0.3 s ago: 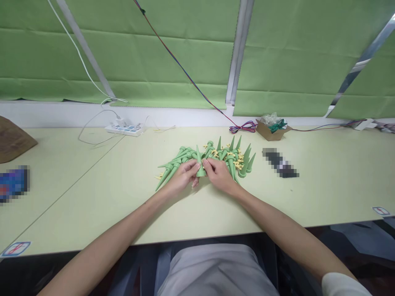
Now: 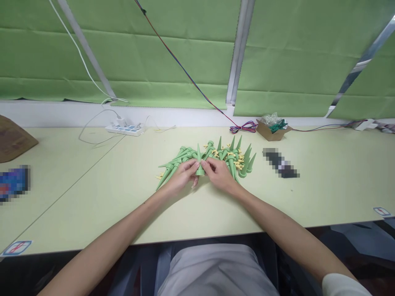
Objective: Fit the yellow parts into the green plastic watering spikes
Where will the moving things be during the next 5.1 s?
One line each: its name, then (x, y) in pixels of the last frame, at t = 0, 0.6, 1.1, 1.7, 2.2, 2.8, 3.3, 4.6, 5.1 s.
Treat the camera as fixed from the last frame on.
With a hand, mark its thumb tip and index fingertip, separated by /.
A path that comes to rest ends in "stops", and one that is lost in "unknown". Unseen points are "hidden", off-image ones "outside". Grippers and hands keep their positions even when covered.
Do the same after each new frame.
left hand: (204, 162)/(200, 172) (203, 161)/(199, 175) (203, 163)/(200, 177) (203, 162)/(201, 177) (203, 162)/(199, 175) (204, 165)/(198, 177) (202, 160)/(199, 171) (204, 163)/(201, 162) (208, 174)/(202, 164)
right hand: (201, 161)/(210, 172) (197, 169)/(208, 174) (197, 171)/(206, 176) (197, 170)/(207, 176) (196, 170)/(207, 177) (196, 172)/(200, 181) (198, 164)/(208, 173) (202, 160)/(208, 174) (205, 156)/(212, 169)

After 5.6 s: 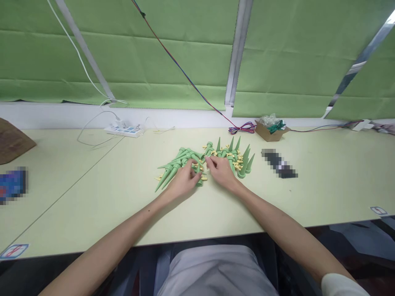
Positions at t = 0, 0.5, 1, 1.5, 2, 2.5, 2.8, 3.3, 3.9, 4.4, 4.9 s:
small yellow valve part: hidden hidden hidden hidden hidden hidden hidden (195, 165) (198, 167) (199, 165) (205, 160)
left hand: (202, 173)/(200, 166) (198, 167)/(198, 167) (192, 173)/(191, 175) (192, 178)/(189, 175) (187, 181)/(188, 178) (181, 182)/(188, 179) (182, 180)/(188, 178) (197, 166)/(198, 165) stops
right hand: (206, 157)/(210, 170) (206, 158)/(212, 168) (208, 161)/(209, 166) (208, 162)/(208, 167) (208, 163)/(207, 168) (207, 164)/(207, 169) (207, 164)/(207, 169) (203, 165)/(203, 169) (198, 169)/(198, 170) (199, 167)/(199, 169) (205, 160)/(205, 163)

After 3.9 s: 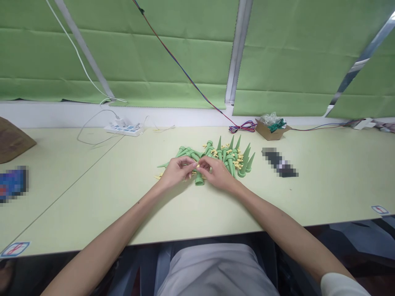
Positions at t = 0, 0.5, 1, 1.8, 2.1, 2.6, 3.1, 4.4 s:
green plastic watering spike: (199, 176) (199, 176) (199, 176) (198, 176) (198, 176) (194, 168) (187, 162) (189, 163)
small yellow valve part: (198, 166) (199, 164) (205, 159) (205, 159) (205, 159) (206, 158) (206, 157) (203, 160)
left hand: (200, 164)/(196, 169) (200, 163)/(197, 168) (198, 163)/(197, 167) (208, 182)/(203, 178) (206, 182)/(200, 183) (200, 172)/(201, 164) (198, 160)/(196, 160) (199, 158)/(196, 164)
right hand: (198, 168)/(198, 168) (199, 166)/(199, 167) (205, 159)/(205, 162) (206, 159)/(206, 161) (205, 160)/(205, 162) (205, 159)/(205, 160) (206, 158)/(206, 160) (204, 160)/(202, 163)

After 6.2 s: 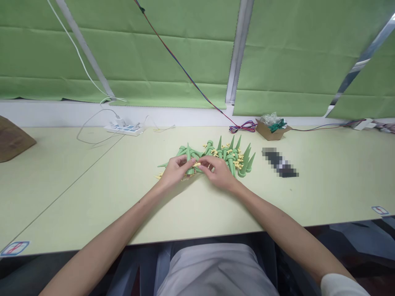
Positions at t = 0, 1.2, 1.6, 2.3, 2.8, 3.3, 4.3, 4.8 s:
right hand: (199, 166)/(196, 165) (198, 165)/(198, 171) (198, 164)/(206, 174) (199, 165)/(200, 169) (199, 163)/(206, 172) (200, 161)/(204, 168) (197, 167)/(202, 173) (196, 170)/(196, 168)

